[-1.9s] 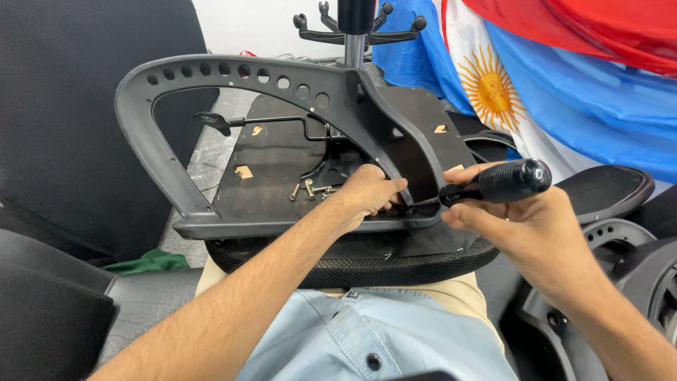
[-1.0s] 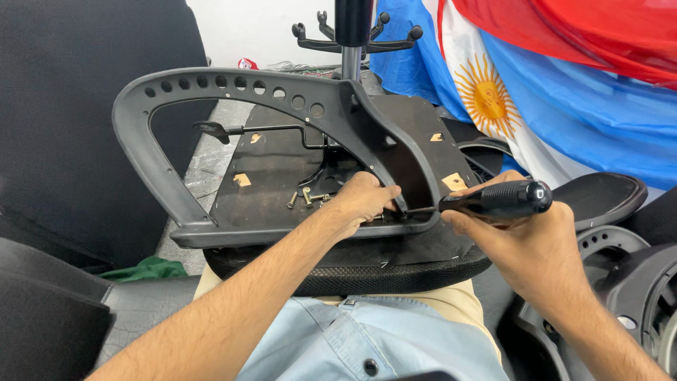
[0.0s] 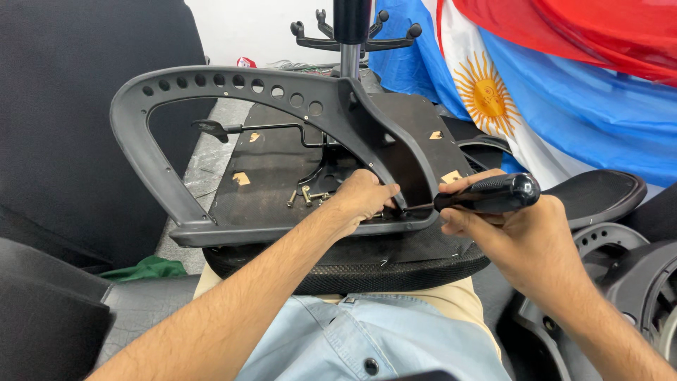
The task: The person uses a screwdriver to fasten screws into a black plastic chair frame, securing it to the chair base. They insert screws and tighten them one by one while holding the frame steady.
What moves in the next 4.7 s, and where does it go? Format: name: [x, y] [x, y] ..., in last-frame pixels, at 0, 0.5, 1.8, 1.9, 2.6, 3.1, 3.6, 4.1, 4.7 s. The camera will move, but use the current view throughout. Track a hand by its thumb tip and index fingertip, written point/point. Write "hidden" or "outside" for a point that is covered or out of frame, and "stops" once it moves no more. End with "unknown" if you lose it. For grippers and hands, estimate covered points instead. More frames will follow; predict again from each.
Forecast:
black-handled screwdriver: [481, 196] [482, 195] [477, 205] [474, 202] [488, 199] [483, 197] [488, 187] [479, 191] [545, 152]
right hand: [450, 212]/[448, 190] [446, 211]/[454, 193] [441, 221]/[446, 202] [438, 219]/[446, 201] [453, 222]/[452, 197] [445, 215]/[457, 196] [445, 205]/[447, 181] [447, 212]/[446, 188] [484, 152]/[504, 150]

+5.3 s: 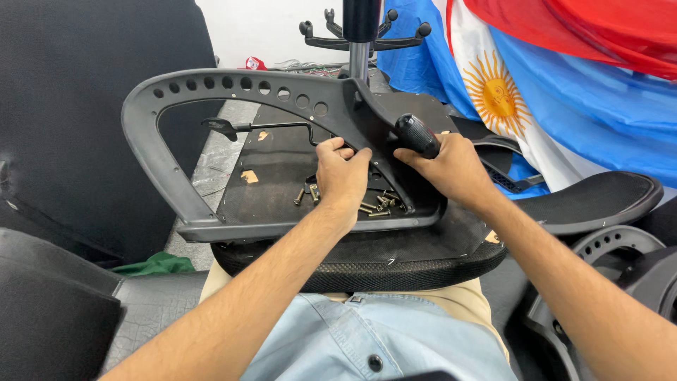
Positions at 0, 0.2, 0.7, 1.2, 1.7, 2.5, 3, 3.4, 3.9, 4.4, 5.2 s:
black plastic armrest frame: [337, 112] [331, 124] [353, 102] [426, 145] [429, 137] [432, 144] [431, 146] [431, 145] [432, 147] [437, 150] [439, 164]
black-handled screwdriver: [415, 137] [408, 144] [447, 159] [540, 158] [414, 154] [372, 181] [400, 190] stops
small silver screw: hidden hidden [323, 218] [323, 218] [323, 218] [323, 218] [319, 220] [292, 189] [251, 147] [255, 148] [261, 152]
left hand: [369, 151]/[339, 141] [315, 122]/[305, 106] [165, 107]/[168, 119] [241, 131]/[244, 137] [247, 142]/[253, 142] [246, 145]/[258, 149] [248, 148]/[258, 150] [247, 147]/[258, 150] [254, 149]/[262, 154] [254, 150]/[264, 156] [260, 153]/[268, 158]
right hand: [398, 155]/[419, 162] [394, 156]/[411, 155] [428, 157]/[438, 148] [508, 173]/[540, 187] [429, 180]/[429, 151] [367, 194]/[363, 171] [331, 217]/[330, 213] [308, 187]/[306, 185] [264, 142]/[270, 148] [267, 141]/[270, 148] [267, 146]/[272, 153]

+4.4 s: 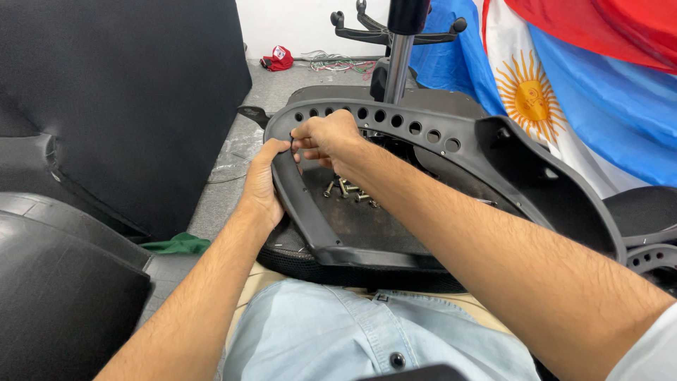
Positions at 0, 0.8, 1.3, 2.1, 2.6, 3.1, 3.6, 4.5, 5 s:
black plastic armrest frame: [469, 152] [470, 167] [468, 169] [469, 169] [468, 169] [470, 169] [474, 169] [471, 172] [471, 179]
black-handled screwdriver: [430, 190] [430, 190] [430, 190] [430, 190] [430, 190] [395, 185] [397, 179] [375, 62] [335, 76]
right hand: [297, 134]/[298, 141] [295, 139]/[300, 147] [296, 141]/[299, 148] [298, 139]/[300, 150] [345, 144]/[347, 157] [405, 194]/[398, 177] [408, 192]/[402, 174] [362, 100]/[378, 54] [328, 103]/[339, 67]

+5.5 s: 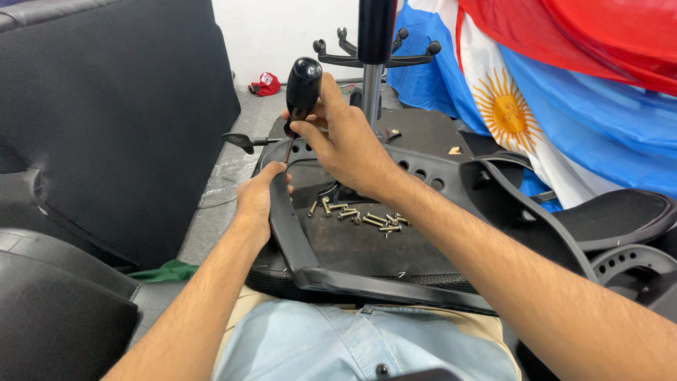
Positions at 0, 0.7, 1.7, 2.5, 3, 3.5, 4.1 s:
black-handled screwdriver: [299, 101] [306, 101] [262, 96] [301, 113] [284, 108] [285, 109] [288, 104]
right hand: [299, 123]/[302, 90] [302, 126]/[306, 85] [267, 126]/[268, 94] [293, 148]/[283, 129] [272, 137]/[282, 116] [273, 138]/[281, 116] [281, 135]/[277, 119]

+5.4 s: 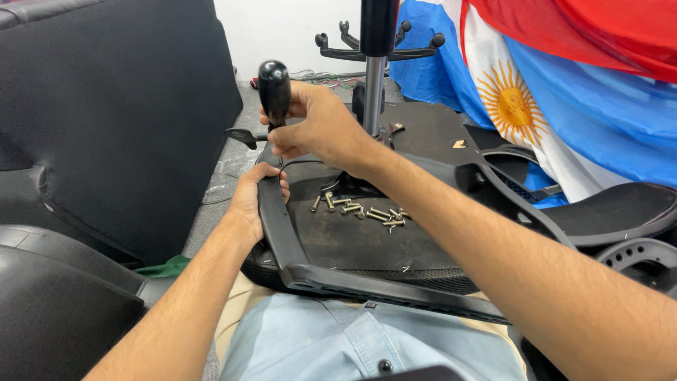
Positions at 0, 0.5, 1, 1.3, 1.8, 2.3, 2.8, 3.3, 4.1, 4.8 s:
black-handled screwdriver: [275, 102] [268, 107] [281, 101] [289, 102] [293, 96] [282, 102] [279, 101] [279, 101] [294, 97] [297, 98]
right hand: [272, 140]/[266, 117] [264, 139]/[272, 115] [277, 134]/[284, 117] [275, 133]/[272, 107] [274, 126]/[291, 104] [281, 137]/[273, 120] [264, 135]/[272, 119] [280, 136]/[270, 120] [286, 130]/[278, 109] [279, 130]/[281, 112]

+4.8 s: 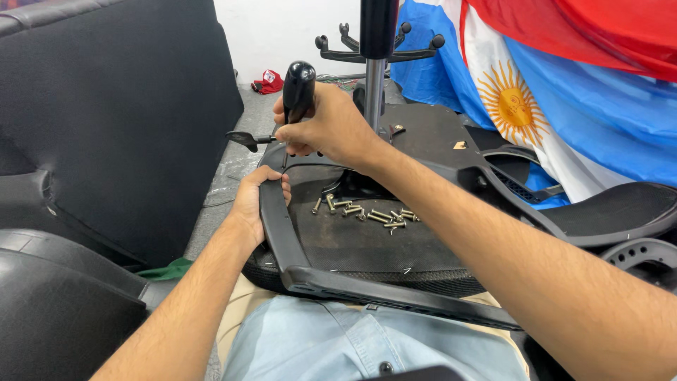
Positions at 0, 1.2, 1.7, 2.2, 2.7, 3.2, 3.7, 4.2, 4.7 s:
black-handled screwdriver: [296, 101] [286, 103] [295, 97] [285, 103] [283, 105] [284, 100] [282, 100] [278, 103] [311, 85]
right hand: [279, 133]/[281, 115] [284, 135]/[283, 123] [281, 130]/[295, 119] [274, 140]/[272, 123] [276, 137]/[274, 122] [274, 134]/[281, 118] [268, 135]/[274, 110] [268, 139]/[275, 119] [284, 118]/[298, 107]

